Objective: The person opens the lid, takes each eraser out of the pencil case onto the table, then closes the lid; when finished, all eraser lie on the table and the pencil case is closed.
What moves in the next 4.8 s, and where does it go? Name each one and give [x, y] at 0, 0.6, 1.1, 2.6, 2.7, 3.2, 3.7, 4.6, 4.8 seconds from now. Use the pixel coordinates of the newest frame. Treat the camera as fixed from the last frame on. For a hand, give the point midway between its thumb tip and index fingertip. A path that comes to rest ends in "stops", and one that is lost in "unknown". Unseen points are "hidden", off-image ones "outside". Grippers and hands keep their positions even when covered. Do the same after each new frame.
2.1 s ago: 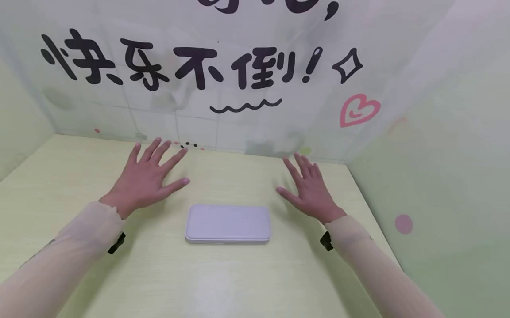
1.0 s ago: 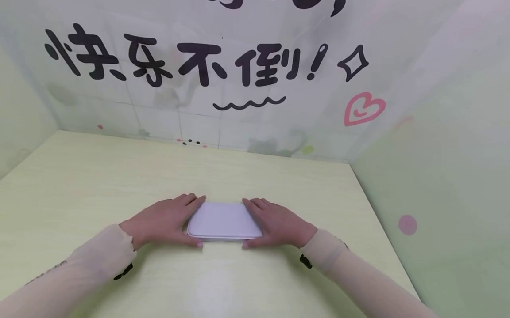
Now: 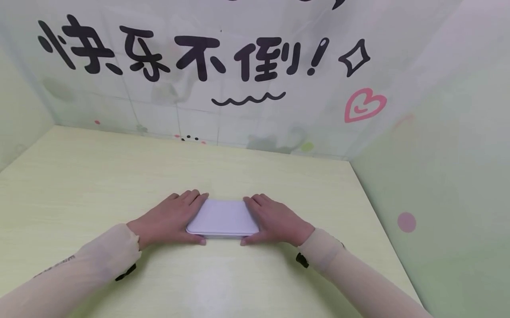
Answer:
lavender pencil case: [223, 219] [223, 218] [224, 218] [230, 214] [231, 211] [231, 204] stops
left hand: [206, 220] [206, 223] [207, 223] [197, 209] [198, 209] [194, 209] [197, 215] stops
right hand: [244, 223] [245, 222] [246, 220] [262, 198] [265, 193] [267, 175] [266, 183] stops

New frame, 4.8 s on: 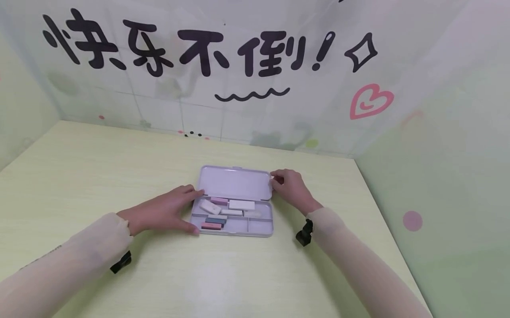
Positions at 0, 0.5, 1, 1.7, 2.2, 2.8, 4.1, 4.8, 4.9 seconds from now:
long white eraser: [242, 205] [242, 205] [242, 205] [241, 206] [241, 207] [245, 203] [264, 172] [284, 168] [282, 169]
right hand: [272, 179] [251, 194] [244, 206] [242, 208] [241, 209] [246, 204] [267, 174] [286, 169] [285, 170]

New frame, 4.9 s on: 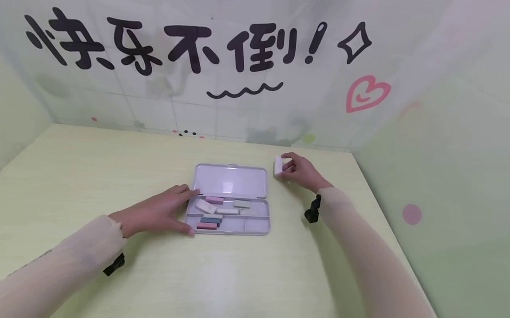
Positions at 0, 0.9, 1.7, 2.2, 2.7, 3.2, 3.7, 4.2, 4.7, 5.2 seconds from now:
plain white eraser: [227, 211] [227, 211] [227, 211] [227, 211] [227, 211] [225, 210] [222, 195] [224, 185] [248, 174] [286, 164]
right hand: [281, 167] [277, 169] [275, 164] [229, 205] [226, 214] [226, 212] [224, 196] [227, 188] [251, 176] [288, 166]

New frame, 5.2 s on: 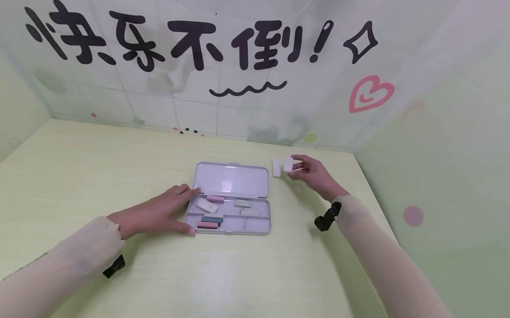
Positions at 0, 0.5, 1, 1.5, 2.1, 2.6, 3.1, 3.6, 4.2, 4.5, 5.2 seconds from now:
plain white eraser: [288, 164] [296, 172] stops
short white eraser with a small mark: [249, 212] [249, 212] [249, 212] [249, 212] [249, 212] [249, 212] [249, 210] [250, 209] [250, 200] [262, 186] [304, 174]
right hand: [290, 166] [299, 172] [300, 172] [299, 172] [282, 175] [250, 210] [250, 212] [250, 213] [251, 204] [262, 190] [305, 176]

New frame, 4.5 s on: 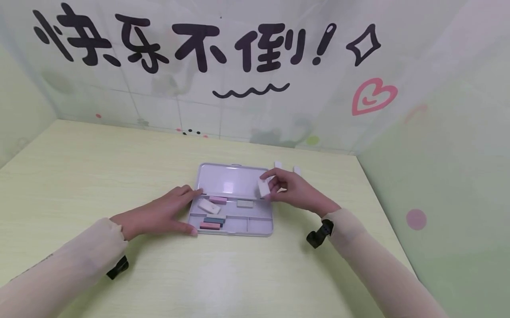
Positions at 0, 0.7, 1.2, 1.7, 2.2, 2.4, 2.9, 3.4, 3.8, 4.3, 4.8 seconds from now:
short white eraser with a small mark: [264, 187] [306, 176] [321, 177] [317, 177] stops
right hand: [264, 191] [307, 178] [322, 179] [318, 177] [318, 179] [319, 178] [298, 173] [233, 209] [214, 220] [211, 222] [220, 211]

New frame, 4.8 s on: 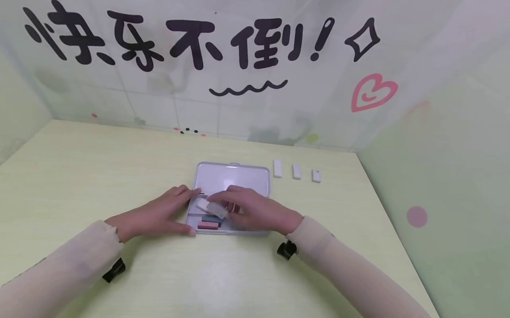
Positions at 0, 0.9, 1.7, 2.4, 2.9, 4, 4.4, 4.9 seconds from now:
light grey eraser: [218, 210] [270, 181] [319, 173] [334, 176] stops
right hand: [218, 211] [273, 182] [322, 174] [339, 176] [338, 178] [295, 168] [235, 205] [208, 225]

